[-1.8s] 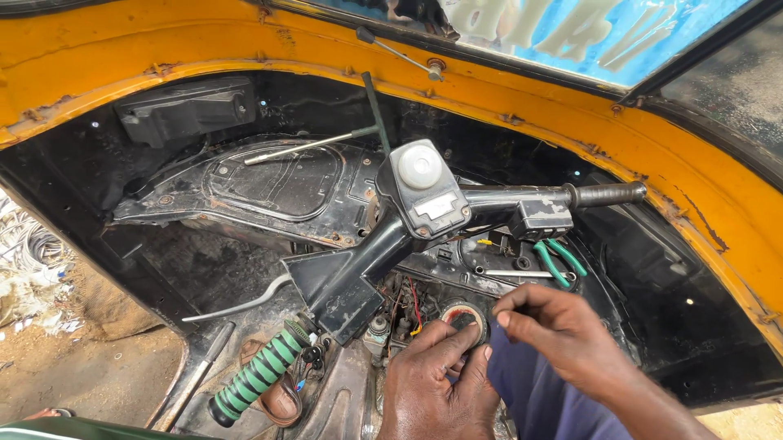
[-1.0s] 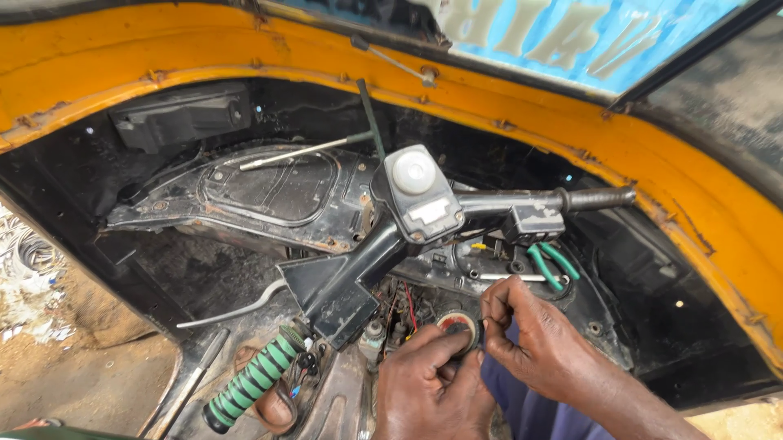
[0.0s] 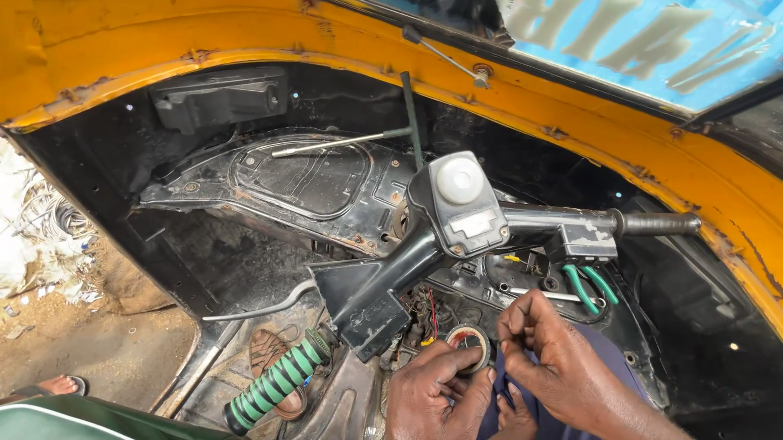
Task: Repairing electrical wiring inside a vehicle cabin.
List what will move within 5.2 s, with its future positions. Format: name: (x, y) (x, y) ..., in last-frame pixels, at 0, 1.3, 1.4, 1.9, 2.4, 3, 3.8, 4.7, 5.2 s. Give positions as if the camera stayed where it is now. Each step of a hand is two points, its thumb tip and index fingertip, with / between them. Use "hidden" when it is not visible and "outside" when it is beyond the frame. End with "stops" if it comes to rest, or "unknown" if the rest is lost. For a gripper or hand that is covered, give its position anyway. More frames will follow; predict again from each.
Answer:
black electrical tape roll with red core: (467, 348) (438, 336) (434, 348) (415, 343) (400, 338) (387, 300) (383, 300) (367, 273) (373, 294)
left hand: (488, 374)/(480, 354) (441, 356)/(439, 341) (435, 360)/(432, 343) (359, 345)/(367, 337) (377, 311)/(375, 297) (368, 295)/(373, 291) (371, 291)/(374, 289) (374, 295)/(374, 291) (368, 290)/(368, 288)
right hand: (506, 350)/(514, 336) (467, 335)/(450, 349) (455, 347)/(436, 354) (437, 357)/(437, 362) (406, 345)/(398, 336) (392, 301)/(387, 304) (382, 299)/(380, 305) (366, 278)/(371, 274) (366, 299)/(372, 296)

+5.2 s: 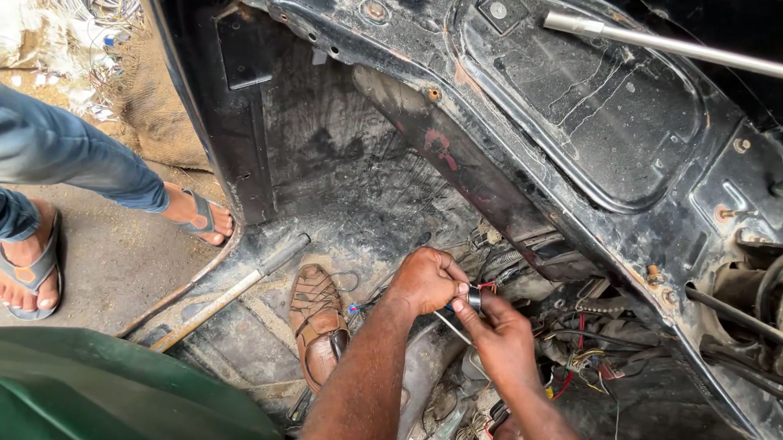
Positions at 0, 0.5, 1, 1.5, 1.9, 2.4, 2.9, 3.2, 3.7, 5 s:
black electrical tape roll with red core: (471, 299) (470, 286) (464, 272) (476, 302) (465, 268) (468, 268) (476, 305) (482, 275) (469, 270) (473, 308)
bundle of coloured wires with white connector: (453, 306) (453, 311) (448, 320) (444, 316) (438, 324) (441, 314) (449, 308) (451, 311) (438, 316) (437, 317)
right hand: (460, 304)/(464, 298) (483, 290)/(479, 284) (471, 288)/(472, 282) (472, 311)/(472, 307) (478, 282)/(479, 285) (469, 304)/(471, 282) (482, 309)/(471, 309) (492, 299)/(488, 287) (485, 279)/(477, 283) (463, 317)/(463, 317)

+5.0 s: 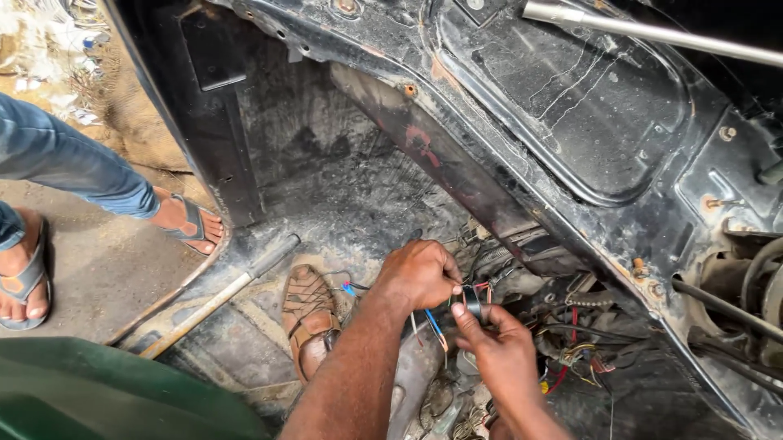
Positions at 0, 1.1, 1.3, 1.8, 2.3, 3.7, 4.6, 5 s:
black electrical tape roll with red core: (469, 306) (459, 275) (465, 295) (462, 304) (460, 261) (455, 312) (468, 313) (463, 317)
left hand: (454, 291)/(456, 282) (456, 297)/(457, 290) (463, 288)/(462, 284) (447, 289)/(452, 284) (469, 274)/(440, 296) (467, 307)/(472, 286) (473, 299)/(458, 294) (466, 289)/(454, 273)
right hand: (459, 315)/(459, 315) (468, 271)/(482, 291) (475, 287)/(468, 291) (454, 335)/(455, 315) (474, 283)/(478, 283) (444, 321)/(450, 311) (452, 319)/(463, 317) (452, 307)/(456, 295)

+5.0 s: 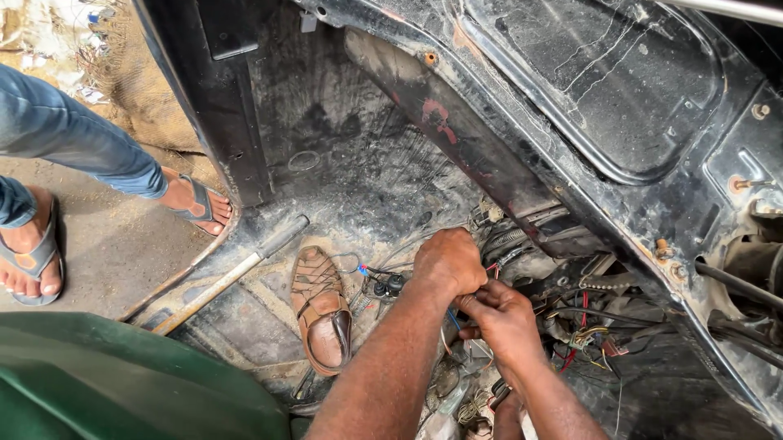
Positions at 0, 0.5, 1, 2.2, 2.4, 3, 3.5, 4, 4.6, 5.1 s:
black electrical tape roll with red core: (470, 306) (465, 399) (673, 168) (679, 156) stops
bundle of coloured wires with white connector: (455, 310) (461, 308) (455, 316) (435, 307) (438, 306) (437, 294) (454, 300) (468, 285) (460, 275) (458, 273)
left hand: (475, 277)/(462, 261) (479, 261)/(457, 255) (482, 298)/(469, 291) (428, 308)/(426, 315) (429, 311)/(428, 313) (429, 295)/(418, 296) (437, 318)/(443, 300) (460, 291)/(460, 288) (449, 259)/(451, 259) (444, 250)/(445, 252)
right hand: (461, 295)/(464, 284) (454, 374)/(453, 360) (661, 194)/(728, 153) (449, 305)/(451, 302) (452, 307)/(456, 301) (462, 324)/(462, 317) (460, 310)/(474, 313) (509, 313)/(511, 299) (488, 298)/(489, 290) (493, 305)/(487, 285)

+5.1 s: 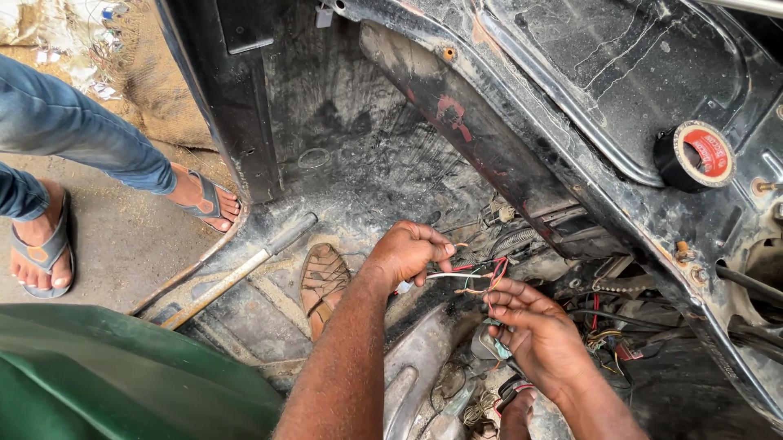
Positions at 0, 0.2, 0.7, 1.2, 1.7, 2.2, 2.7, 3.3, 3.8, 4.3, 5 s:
bundle of coloured wires with white connector: (466, 273) (475, 275) (482, 267) (481, 262) (480, 265) (480, 270) (494, 327) (490, 307) (488, 304) (488, 303) (487, 310)
left hand: (453, 249)/(453, 251) (468, 270)/(466, 267) (480, 272)/(478, 270) (467, 258)/(466, 254) (471, 260)/(468, 253) (468, 238)/(482, 238) (497, 320)/(501, 319) (491, 303)/(495, 293) (489, 298)/(497, 288) (486, 300)/(493, 293) (485, 308)/(491, 302)
right hand: (501, 305)/(496, 285) (498, 295)/(493, 290) (510, 279)/(500, 284) (526, 303)/(511, 290) (542, 325)/(528, 314) (543, 286)/(534, 283) (551, 277)/(540, 276) (500, 316)/(499, 303) (500, 312)/(497, 296) (506, 303)/(491, 311) (503, 315)/(493, 323)

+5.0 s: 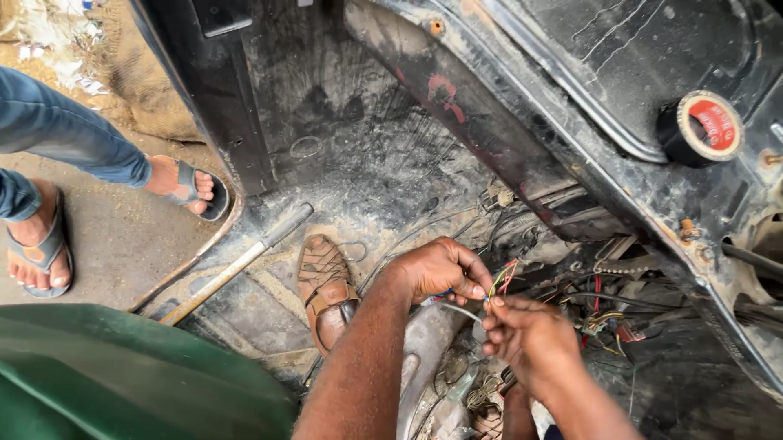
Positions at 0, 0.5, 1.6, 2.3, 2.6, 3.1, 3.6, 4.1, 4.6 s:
left hand: (481, 295)/(487, 288) (479, 292)/(485, 286) (476, 289)/(483, 283) (477, 288)/(484, 284) (476, 287)/(482, 280) (470, 294)/(482, 286) (473, 290)/(491, 282) (474, 288)/(496, 278) (464, 299)/(463, 288)
right hand: (500, 301)/(490, 309) (499, 315)/(494, 290) (490, 296)/(490, 296) (489, 300)/(496, 296) (500, 292)/(488, 311) (479, 308)/(492, 297) (486, 308)/(478, 314) (488, 301)/(492, 296) (565, 289)/(568, 299)

